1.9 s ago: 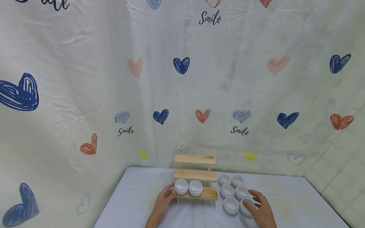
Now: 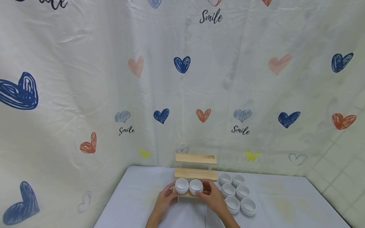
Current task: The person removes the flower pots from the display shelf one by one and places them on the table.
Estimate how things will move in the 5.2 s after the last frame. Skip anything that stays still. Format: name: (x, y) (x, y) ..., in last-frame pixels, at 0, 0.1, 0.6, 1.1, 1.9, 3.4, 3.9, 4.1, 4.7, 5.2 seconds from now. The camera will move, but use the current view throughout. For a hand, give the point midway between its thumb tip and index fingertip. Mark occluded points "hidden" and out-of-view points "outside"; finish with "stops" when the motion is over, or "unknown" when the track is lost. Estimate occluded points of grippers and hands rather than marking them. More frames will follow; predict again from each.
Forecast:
small white ceramic flower pot: (196, 187) (196, 187) (196, 187) (196, 187) (197, 188) (200, 187) (202, 187) (202, 187) (206, 191) (210, 195)
right hand: (202, 188) (202, 188) (201, 188) (201, 188) (202, 188) (205, 187) (207, 188) (207, 188) (211, 191) (215, 194)

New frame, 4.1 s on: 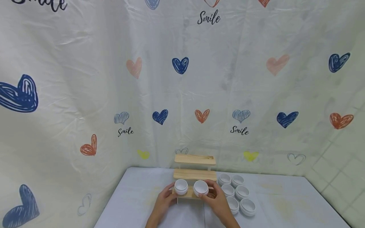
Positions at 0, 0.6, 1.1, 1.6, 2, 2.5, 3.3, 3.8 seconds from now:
small white ceramic flower pot: (201, 188) (205, 191) (209, 195) (214, 199) (218, 202) (223, 204) (232, 210) (235, 213)
right hand: (206, 189) (210, 191) (214, 195) (219, 199) (223, 201) (229, 205) (237, 209) (240, 214)

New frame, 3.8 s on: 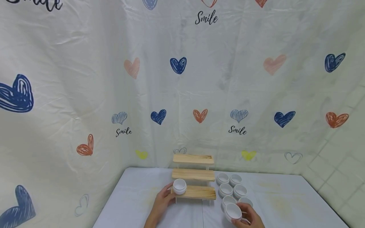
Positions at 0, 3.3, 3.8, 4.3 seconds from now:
small white ceramic flower pot: (233, 212) hidden hidden (235, 220)

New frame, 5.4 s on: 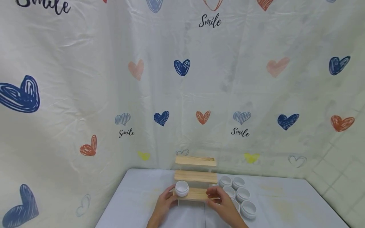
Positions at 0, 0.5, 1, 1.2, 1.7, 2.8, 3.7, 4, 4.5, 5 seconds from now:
right hand: (211, 196) (201, 191) (197, 188) (195, 188) (191, 188) (189, 189) (191, 190) (192, 189) stops

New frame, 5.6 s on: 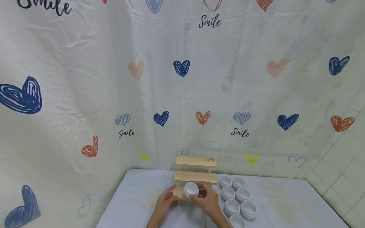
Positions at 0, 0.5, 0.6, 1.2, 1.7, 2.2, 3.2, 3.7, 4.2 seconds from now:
small white ceramic flower pot: (191, 190) (192, 191) (193, 191) (199, 195) (206, 199) (215, 202) (230, 207) (239, 210) (246, 213)
right hand: (197, 190) (198, 191) (198, 191) (204, 195) (212, 199) (220, 203) (235, 207) (244, 209) (251, 212)

